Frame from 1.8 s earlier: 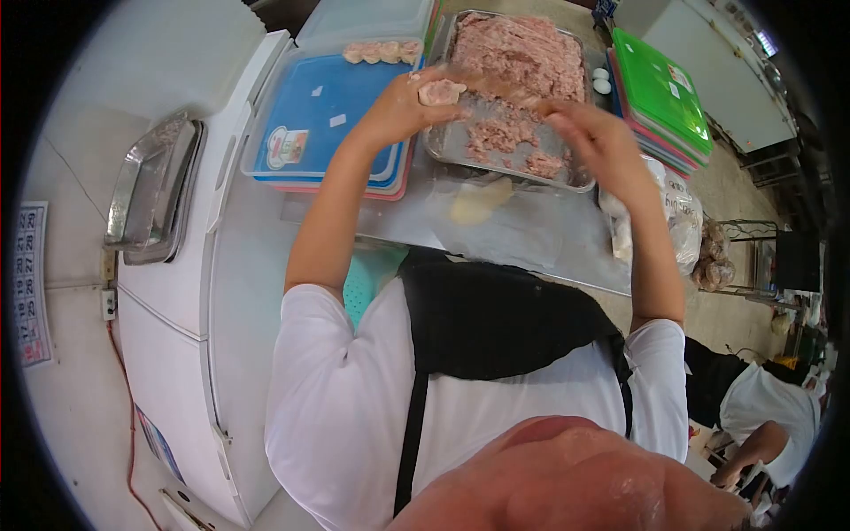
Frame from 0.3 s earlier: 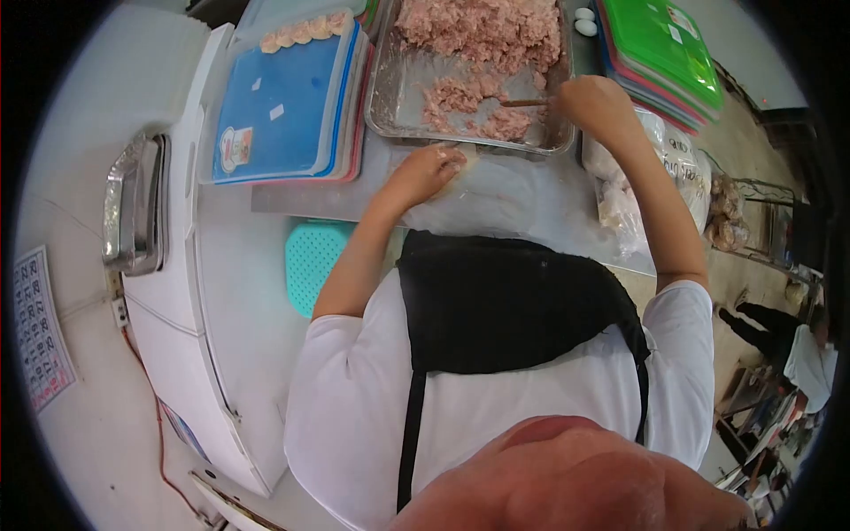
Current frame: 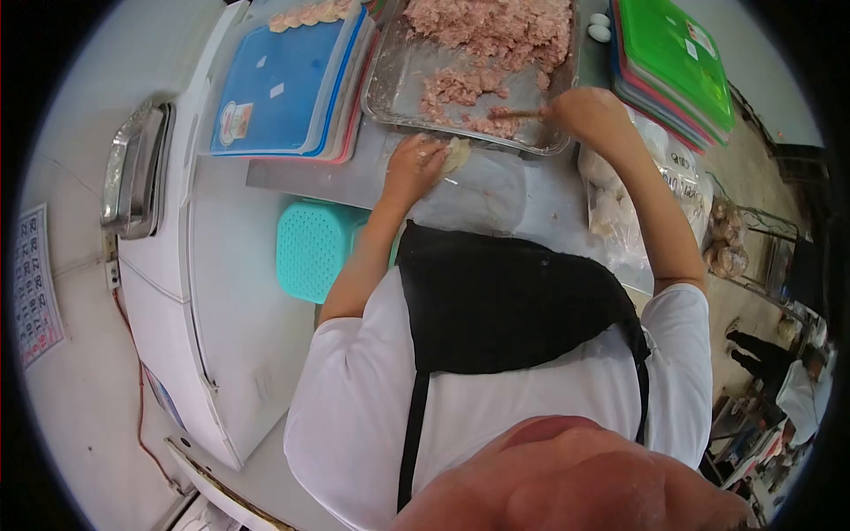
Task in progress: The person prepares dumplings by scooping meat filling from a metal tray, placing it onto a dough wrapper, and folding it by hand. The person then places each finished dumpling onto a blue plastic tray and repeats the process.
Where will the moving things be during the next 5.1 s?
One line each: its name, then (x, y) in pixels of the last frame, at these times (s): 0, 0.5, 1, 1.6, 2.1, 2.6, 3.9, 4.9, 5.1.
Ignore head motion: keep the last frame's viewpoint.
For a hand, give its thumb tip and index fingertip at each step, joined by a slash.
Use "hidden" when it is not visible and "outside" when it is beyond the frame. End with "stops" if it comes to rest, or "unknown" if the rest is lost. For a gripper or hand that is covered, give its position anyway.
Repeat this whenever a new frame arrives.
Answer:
wooden-handled spreading knife: (518, 114) (474, 122) (474, 71) (461, 84) (493, 91) (482, 77) (467, 81) (478, 120) (515, 84)
meat dumpling in round wrapper: (454, 155) (416, 154) (424, 102) (407, 58) (424, 78) (414, 77) (423, 72) (399, 85) (419, 84)
left hand: (443, 155)/(442, 146) (406, 140)/(409, 133) (410, 75)/(438, 68) (360, 41)/(411, 33) (404, 64)/(417, 58) (365, 48)/(424, 46) (448, 98)/(461, 47) (419, 100)/(406, 75) (449, 94)/(436, 55)
right hand: (558, 118)/(563, 119) (492, 122)/(504, 121) (461, 86)/(460, 86) (487, 114)/(489, 102) (516, 110)/(519, 100) (523, 106)/(524, 91) (531, 111)/(532, 97) (501, 118)/(511, 120) (548, 94)/(547, 102)

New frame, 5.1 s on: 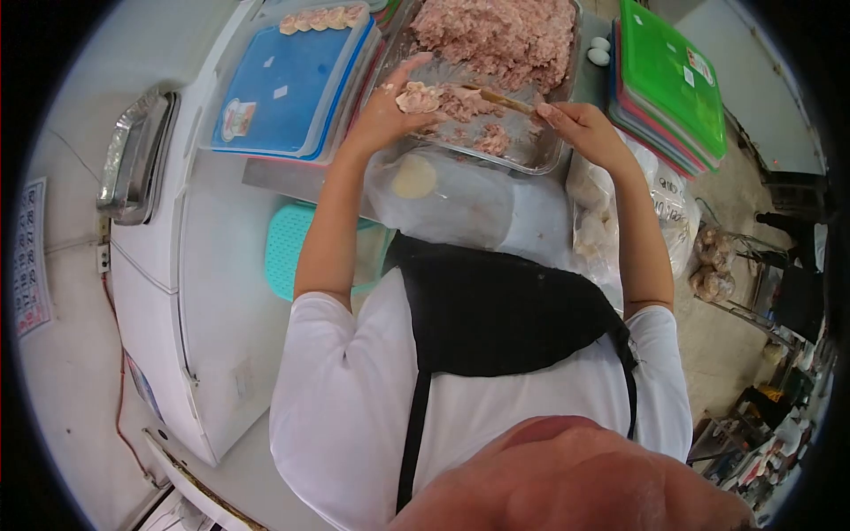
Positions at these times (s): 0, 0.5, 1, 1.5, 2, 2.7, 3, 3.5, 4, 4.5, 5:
wooden-handled spreading knife: (510, 104) (475, 112) (511, 116) (404, 75) (344, 65) (485, 98) (488, 106) (525, 95) (494, 149) (496, 146) (495, 121)
meat dumpling in round wrapper: (417, 98) (439, 101) (411, 88) (358, 71) (263, 69) (276, 27) stops
meat dumpling in round wrapper: hidden hidden hidden hidden hidden hidden hidden (361, 182) (418, 171) (383, 133) (407, 96)
left hand: (445, 109)/(436, 70) (461, 123)/(465, 95) (439, 112)/(430, 86) (382, 97)/(378, 57) (285, 93)/(289, 60) (283, 25)/(264, 2) (271, 27)/outside (286, 55)/(287, 24) (413, 180)/(416, 174) (364, 121)/(379, 112) (389, 82)/(407, 76)
right hand: (541, 115)/(540, 122) (519, 133)/(512, 121) (539, 123)/(547, 119) (452, 101)/(458, 81) (372, 80)/(385, 60) (493, 133)/(507, 126) (496, 139)/(513, 131) (523, 115)/(536, 119) (527, 152)/(530, 150) (514, 142)/(523, 150) (514, 129)/(516, 139)

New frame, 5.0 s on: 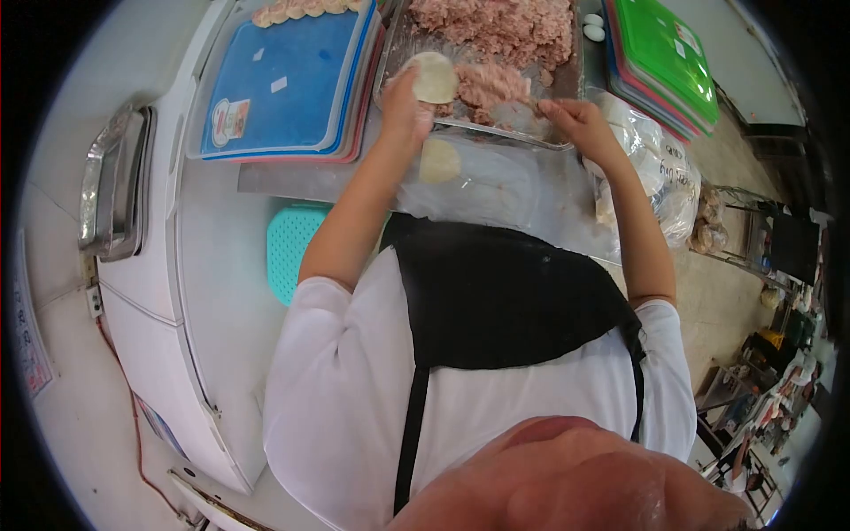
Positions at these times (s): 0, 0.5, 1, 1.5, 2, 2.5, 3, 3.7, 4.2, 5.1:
wooden-handled spreading knife: (522, 101) (487, 67) (530, 57) (511, 85) (547, 67) (494, 51) (470, 61) (508, 105) (554, 100) (481, 121)
meat dumpling in round wrapper: (432, 78) (432, 55) (448, 42) (469, 67) (461, 64) (411, 47) (246, 44) (256, 19) (249, 21) (249, 21)
meat dumpling in round wrapper: hidden hidden hidden hidden hidden hidden (436, 162) (436, 162) (444, 160) (392, 109)
left hand: (408, 64)/(425, 58) (385, 29)/(428, 27) (448, 33)/(452, 27) (484, 94)/(481, 81) (483, 75)/(470, 51) (439, 68)/(429, 33) (265, 58)/(257, 35) (264, 21)/outside (444, 172)/(446, 162) (372, 96)/(385, 85)
right hand: (545, 108)/(543, 118) (523, 95)/(519, 81) (557, 71)/(548, 71) (541, 96)/(529, 89) (579, 86)/(570, 75) (541, 78)/(538, 59) (493, 81)/(497, 66) (538, 110)/(552, 118) (558, 96)/(572, 102) (512, 128)/(519, 127)

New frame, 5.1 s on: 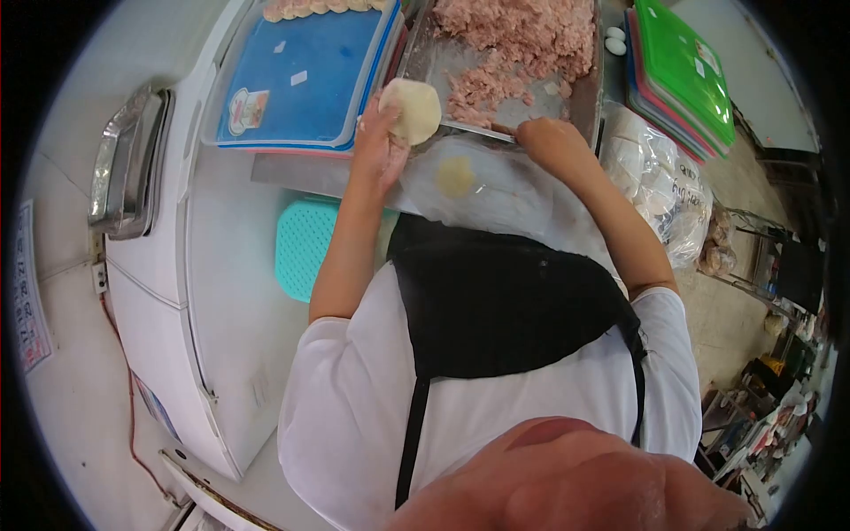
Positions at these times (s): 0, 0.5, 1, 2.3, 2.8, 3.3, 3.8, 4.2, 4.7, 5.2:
wooden-handled spreading knife: (498, 129) (498, 123) (524, 90) (520, 78) (495, 72) (408, 27) (502, 85) (531, 103) (527, 97) (523, 126)
meat dumpling in round wrapper: (410, 110) (405, 67) (467, 57) (465, 59) (459, 56) (344, 34) (257, 28) (260, 17) stops
left hand: (390, 96)/(404, 87) (392, 61)/(391, 51) (418, 33)/(468, 31) (490, 79)/(478, 59) (487, 92)/(491, 58) (370, 56)/(369, 30) (269, 36)/(261, 24) (265, 15)/outside (255, 19)/(256, 6) (450, 152)/(449, 142)
right hand: (528, 137)/(535, 137) (512, 123)/(517, 132) (552, 109)/(551, 97) (569, 101)/(564, 84) (555, 107)/(547, 88) (455, 61)/(461, 43) (506, 109)/(510, 98) (537, 142)/(538, 134) (557, 115)/(563, 112) (552, 127)/(557, 126)

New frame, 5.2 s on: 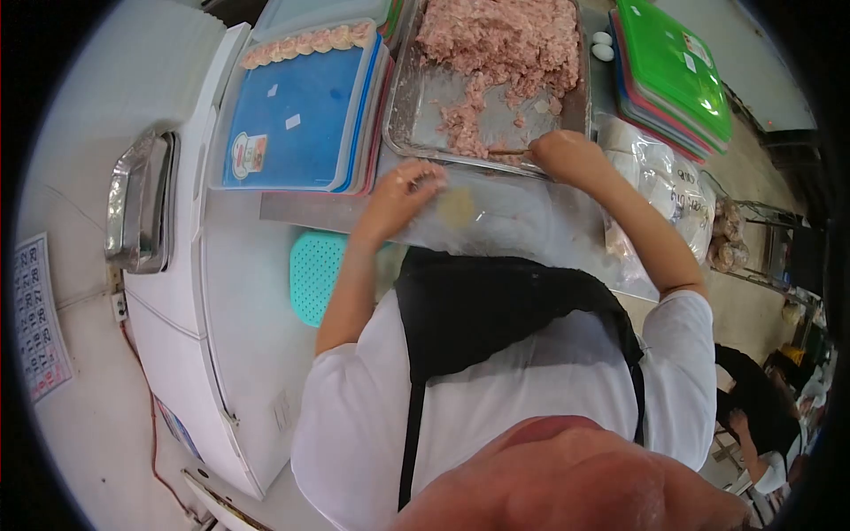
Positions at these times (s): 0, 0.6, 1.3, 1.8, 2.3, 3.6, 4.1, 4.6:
wooden-handled spreading knife: (511, 151) (534, 92) (488, 152) (550, 113) (510, 91) (521, 107) (561, 98) (454, 101)
meat dumpling in round wrapper: (456, 207) (432, 182) (413, 146) (453, 82) (451, 80) (476, 117) (455, 104) (413, 86)
left hand: (439, 188)/(438, 177) (426, 176)/(428, 172) (392, 136)/(404, 124) (422, 68)/(455, 60) (402, 61)/(443, 59) (493, 129)/(479, 99) (481, 129)/(464, 73) (429, 118)/(415, 61)
right hand: (540, 150)/(546, 147) (546, 103)/(546, 97) (501, 153)/(511, 157) (552, 111)/(534, 119) (544, 125)/(544, 117) (563, 125)/(553, 113) (590, 124)/(584, 114) (513, 135)/(514, 111)

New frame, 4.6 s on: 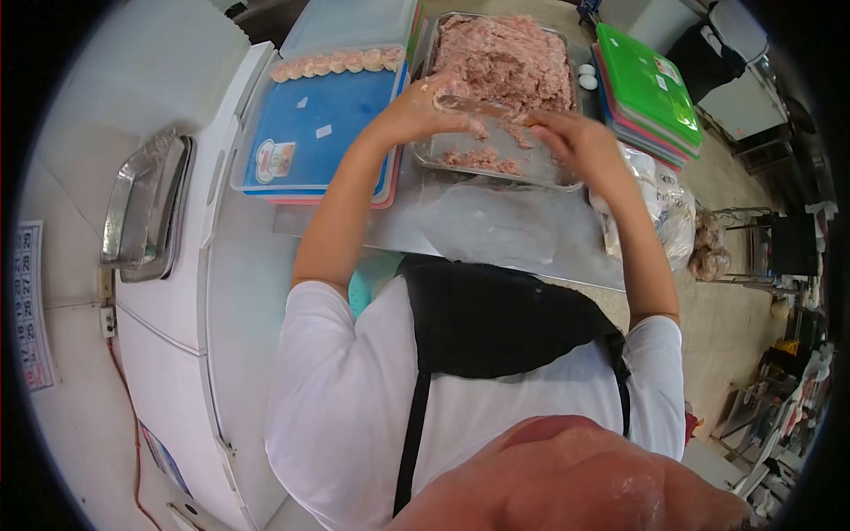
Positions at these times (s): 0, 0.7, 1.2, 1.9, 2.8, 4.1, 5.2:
wooden-handled spreading knife: (491, 109) (526, 132) (552, 142) (560, 166) stops
meat dumpling in round wrapper: (452, 98) (369, 70) (390, 69) stops
clear plastic sheet: (486, 223) (486, 223) (486, 223) (542, 227) (640, 251) hidden hidden
small white pack of dumpling wrappers: hidden hidden hidden hidden hidden (650, 202) (691, 214)
left hand: (466, 124)/(452, 79) (373, 84)/(365, 52) (392, 79)/(392, 49) (542, 239)/(550, 219) (639, 268)/(637, 252) (595, 221)/(618, 199) (469, 183)/(473, 157)
right hand: (542, 133)/(540, 117) (536, 152)/(537, 150) (573, 154)/(581, 157) (560, 221)/(548, 199) (647, 245)/(646, 238) (645, 216)/(668, 183) (680, 210)/(696, 206)

